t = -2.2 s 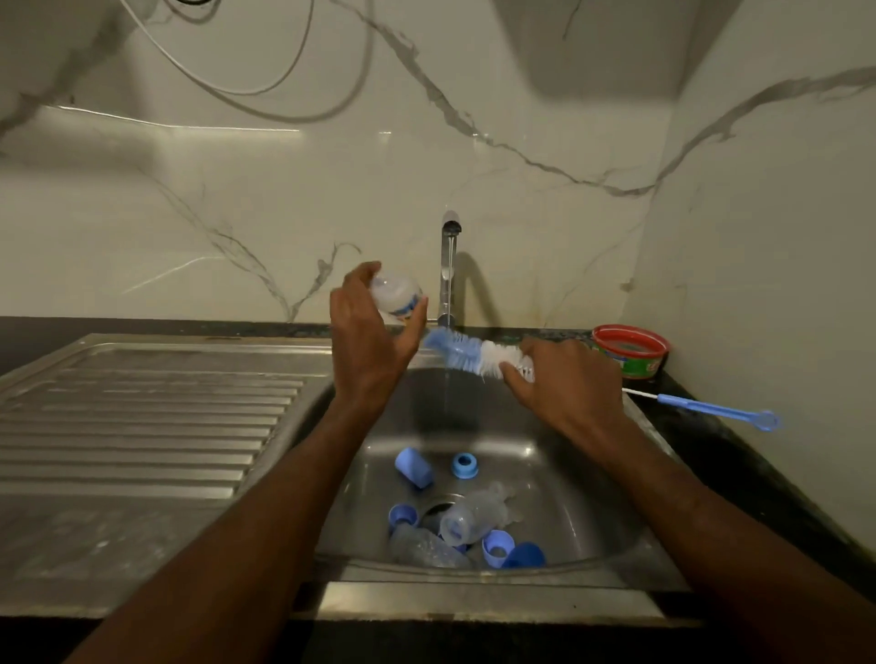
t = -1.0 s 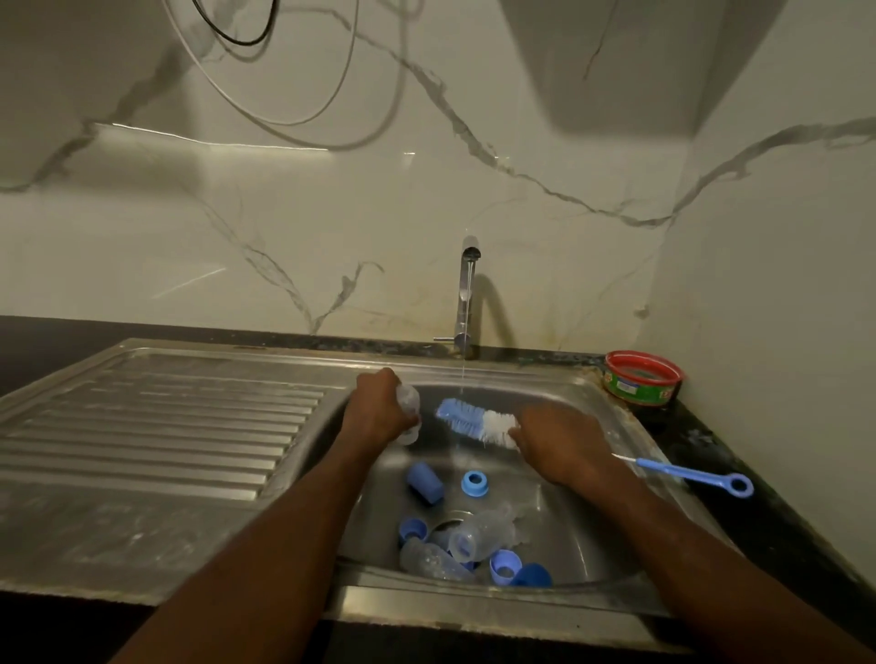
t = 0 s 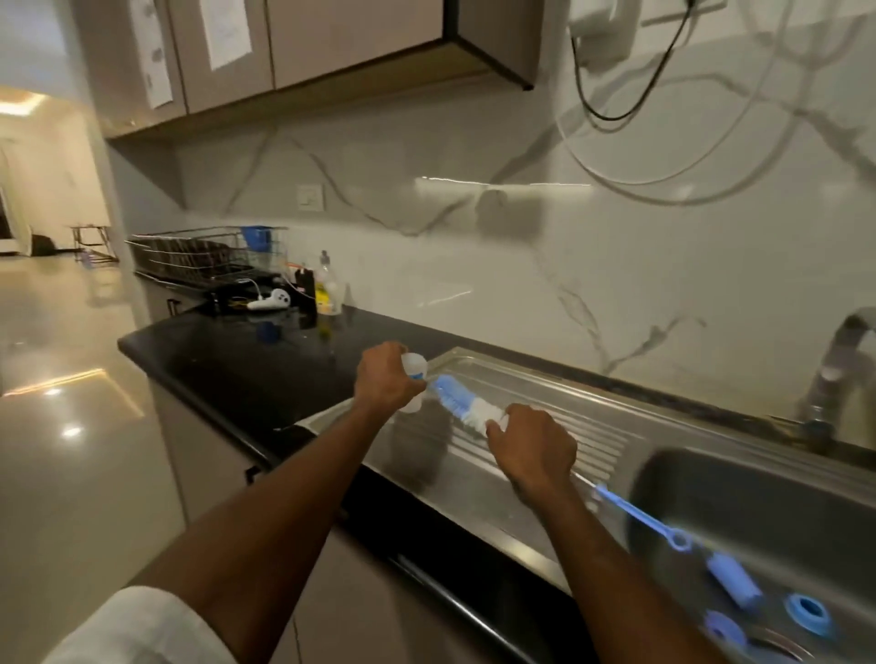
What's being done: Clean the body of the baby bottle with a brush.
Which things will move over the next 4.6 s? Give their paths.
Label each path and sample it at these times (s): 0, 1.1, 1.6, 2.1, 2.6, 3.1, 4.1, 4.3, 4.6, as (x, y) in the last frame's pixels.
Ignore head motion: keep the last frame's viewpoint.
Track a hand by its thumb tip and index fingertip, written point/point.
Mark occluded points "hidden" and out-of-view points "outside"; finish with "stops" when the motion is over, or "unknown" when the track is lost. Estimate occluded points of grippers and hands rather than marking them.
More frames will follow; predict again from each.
blue and white bottle brush: (485, 418) (481, 425) (623, 435) outside outside outside outside outside outside
baby bottle with blue print: (413, 376) (389, 380) (389, 386) (389, 386) hidden hidden hidden hidden hidden
clear baby bottle: outside outside outside outside (869, 591) (851, 502) outside (859, 492) outside
left hand: (428, 383)/(404, 355) (412, 391)/(356, 346) (548, 400)/(519, 362) (800, 551)/(776, 535) outside/(813, 628) (815, 501)/(783, 477) (846, 496)/(799, 454) (821, 507)/(791, 472) outside/(864, 492)
right hand: (488, 417)/(506, 417) (485, 423)/(501, 421) (632, 439)/(647, 441) outside outside outside outside outside outside

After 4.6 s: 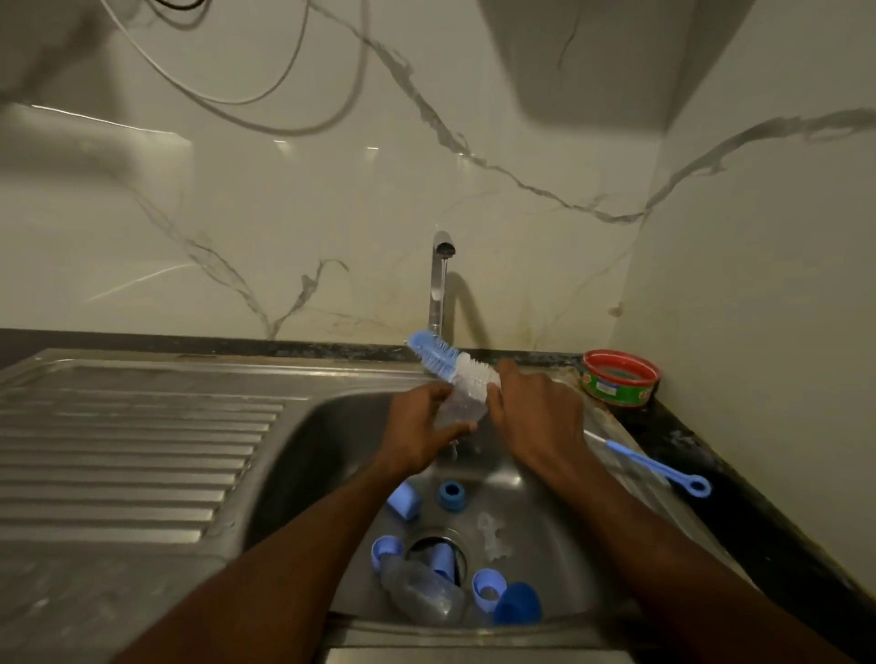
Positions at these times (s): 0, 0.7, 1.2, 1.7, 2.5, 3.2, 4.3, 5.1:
blue and white bottle brush: (478, 378) (482, 393) (480, 390) (476, 385) (482, 384) (473, 378) (495, 394) (464, 401)
clear baby bottle: (460, 409) (408, 385) (407, 381) (419, 386) (424, 385) (435, 398) (396, 378) (424, 385)
left hand: (470, 421)/(457, 388) (426, 393)/(409, 377) (424, 391)/(401, 366) (433, 390)/(414, 364) (439, 393)/(418, 370) (452, 402)/(435, 371) (387, 363)/(379, 362) (408, 370)/(435, 381)
right hand: (487, 383)/(499, 370) (494, 392)/(502, 375) (492, 392)/(498, 375) (489, 388)/(495, 375) (495, 388)/(501, 370) (486, 382)/(491, 363) (496, 389)/(514, 377) (472, 405)/(476, 392)

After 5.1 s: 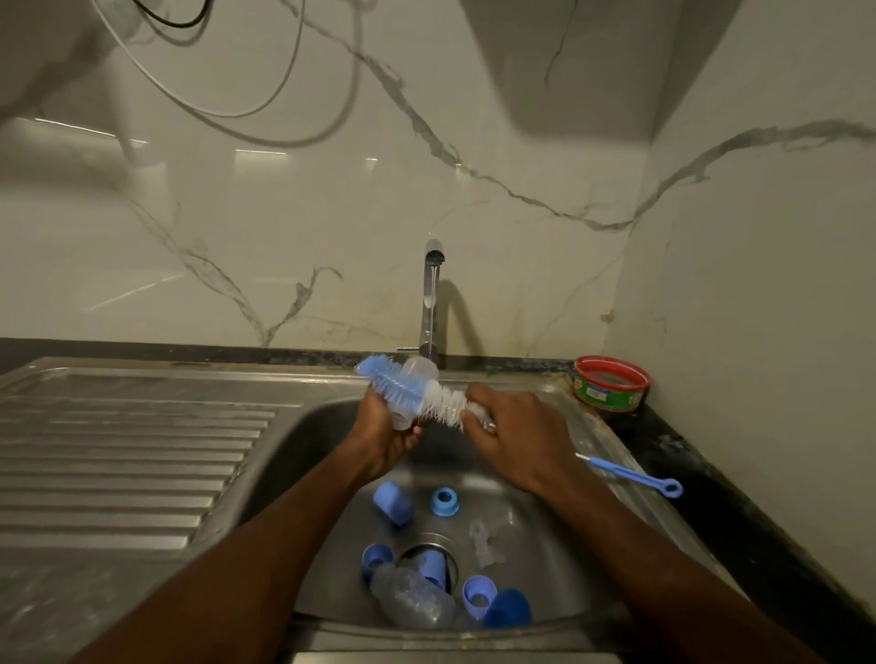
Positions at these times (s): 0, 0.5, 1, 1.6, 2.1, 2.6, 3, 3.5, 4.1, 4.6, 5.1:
blue and white bottle brush: (454, 407) (478, 384) (467, 397) (473, 382) (465, 398) (472, 387) (474, 379) (470, 404) (476, 396) (462, 415) (478, 399)
clear baby bottle: (412, 390) (431, 406) (419, 387) (422, 399) (408, 394) (415, 401) (422, 391) (413, 407) (416, 411) (414, 399) (418, 410)
left hand: (400, 376)/(427, 387) (418, 384)/(438, 403) (402, 380)/(423, 387) (416, 378)/(435, 387) (403, 366)/(423, 375) (415, 376)/(428, 380) (412, 376)/(432, 378) (406, 382)/(428, 393) (395, 382)/(421, 385) stops
right hand: (463, 411)/(466, 397) (489, 389)/(492, 380) (477, 404)/(481, 387) (485, 391)/(489, 373) (470, 405)/(476, 385) (477, 395)/(482, 380) (482, 387)/(488, 377) (475, 405)/(481, 390) (476, 401)/(484, 383) (463, 417)/(471, 399) (479, 404)/(490, 391)

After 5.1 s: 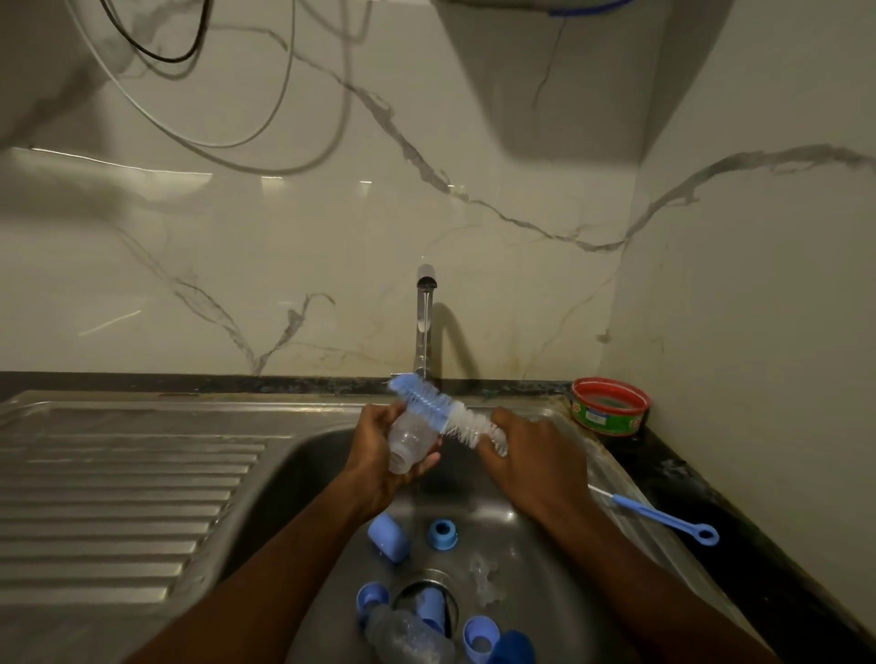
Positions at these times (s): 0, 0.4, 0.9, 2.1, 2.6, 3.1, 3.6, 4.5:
blue and white bottle brush: (474, 427) (475, 425) (449, 448) (458, 435) (468, 414) (456, 439) (464, 421) (487, 425)
clear baby bottle: (412, 440) (411, 432) (405, 421) (406, 415) (411, 420) (413, 414) (415, 436) (424, 432)
left hand: (392, 406)/(415, 414) (404, 408)/(418, 417) (384, 404)/(407, 416) (386, 394)/(413, 403) (386, 403)/(415, 402) (409, 400)/(413, 412) (396, 403)/(420, 411) (424, 420)/(420, 417)
right hand: (475, 433)/(486, 419) (477, 430)/(488, 415) (452, 452)/(461, 427) (459, 440)/(469, 418) (473, 423)/(485, 414) (459, 443)/(469, 427) (469, 429)/(482, 410) (498, 435)/(501, 416)

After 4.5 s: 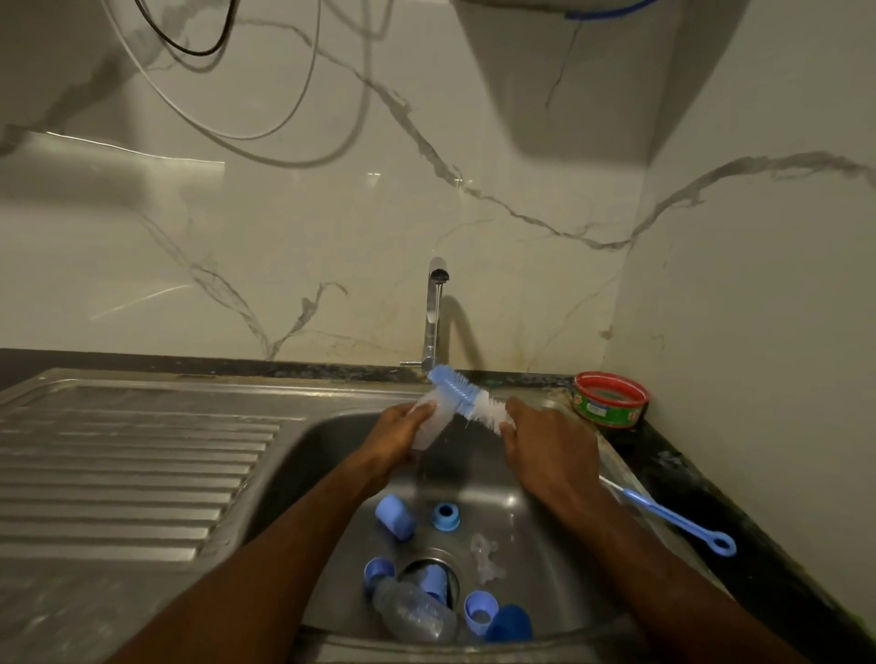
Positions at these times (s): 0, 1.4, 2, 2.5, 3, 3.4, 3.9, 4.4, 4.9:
blue and white bottle brush: (493, 412) (471, 407) (460, 406) (457, 413) (460, 418) (466, 429) (466, 432) (480, 423) (468, 416)
clear baby bottle: (433, 418) (433, 428) (448, 430) (434, 428) (430, 425) (418, 425) (426, 432) (418, 418) (415, 409)
left hand: (433, 406)/(429, 404) (451, 425)/(435, 405) (467, 456)/(449, 409) (454, 453)/(435, 417) (445, 433)/(432, 406) (435, 444)/(402, 399) (434, 457)/(410, 401) (437, 440)/(417, 403) (448, 430)/(433, 403)
right hand: (503, 422)/(507, 404) (484, 417)/(484, 404) (472, 424)/(476, 398) (466, 431)/(467, 407) (471, 430)/(476, 404) (478, 437)/(481, 414) (478, 445)/(485, 423) (486, 425)/(500, 418) (481, 408)/(491, 414)

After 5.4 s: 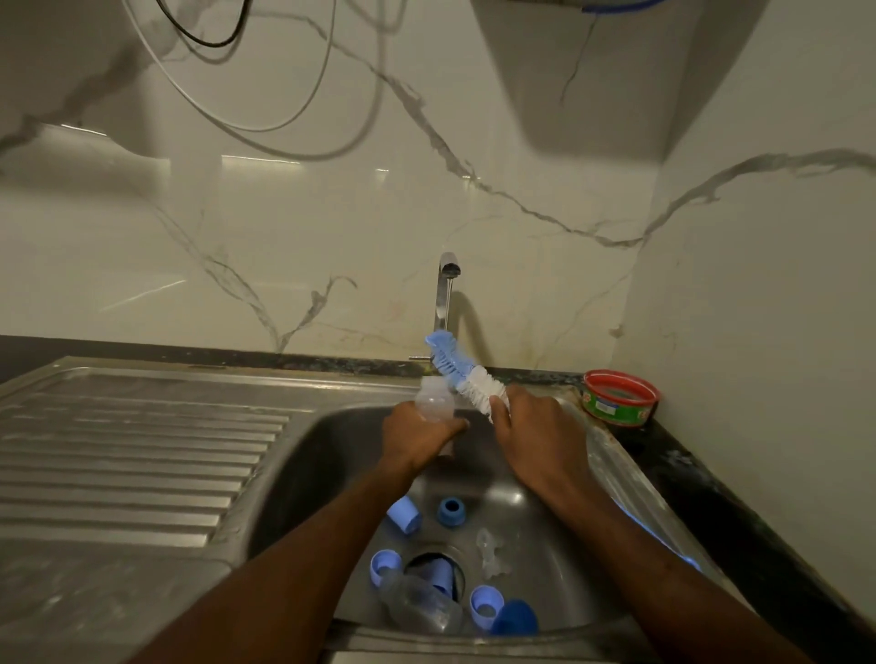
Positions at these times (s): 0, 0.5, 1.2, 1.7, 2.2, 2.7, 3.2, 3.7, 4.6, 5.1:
blue and white bottle brush: (485, 390) (456, 397) (510, 386) (512, 395) (527, 401) (494, 424) (498, 431) (497, 432) (493, 422) (486, 434)
clear baby bottle: (435, 408) (441, 420) (420, 434) (428, 445) (411, 407) (436, 412) (448, 421) (438, 426) (446, 420) (443, 430)
left hand: (465, 423)/(448, 413) (456, 434)/(439, 411) (432, 460)/(406, 412) (418, 445)/(431, 410) (426, 426)/(404, 398) (442, 433)/(440, 389) (452, 437)/(447, 397) (444, 451)/(432, 404) (449, 452)/(449, 401) (442, 447)/(447, 404)
right hand: (495, 396)/(507, 391) (471, 409)/(477, 396) (522, 400)/(532, 385) (523, 406)/(534, 393) (520, 399)/(546, 383) (494, 421)/(505, 408) (494, 428)/(504, 417) (495, 431)/(508, 411) (498, 427)/(501, 409) (487, 433)/(491, 411)

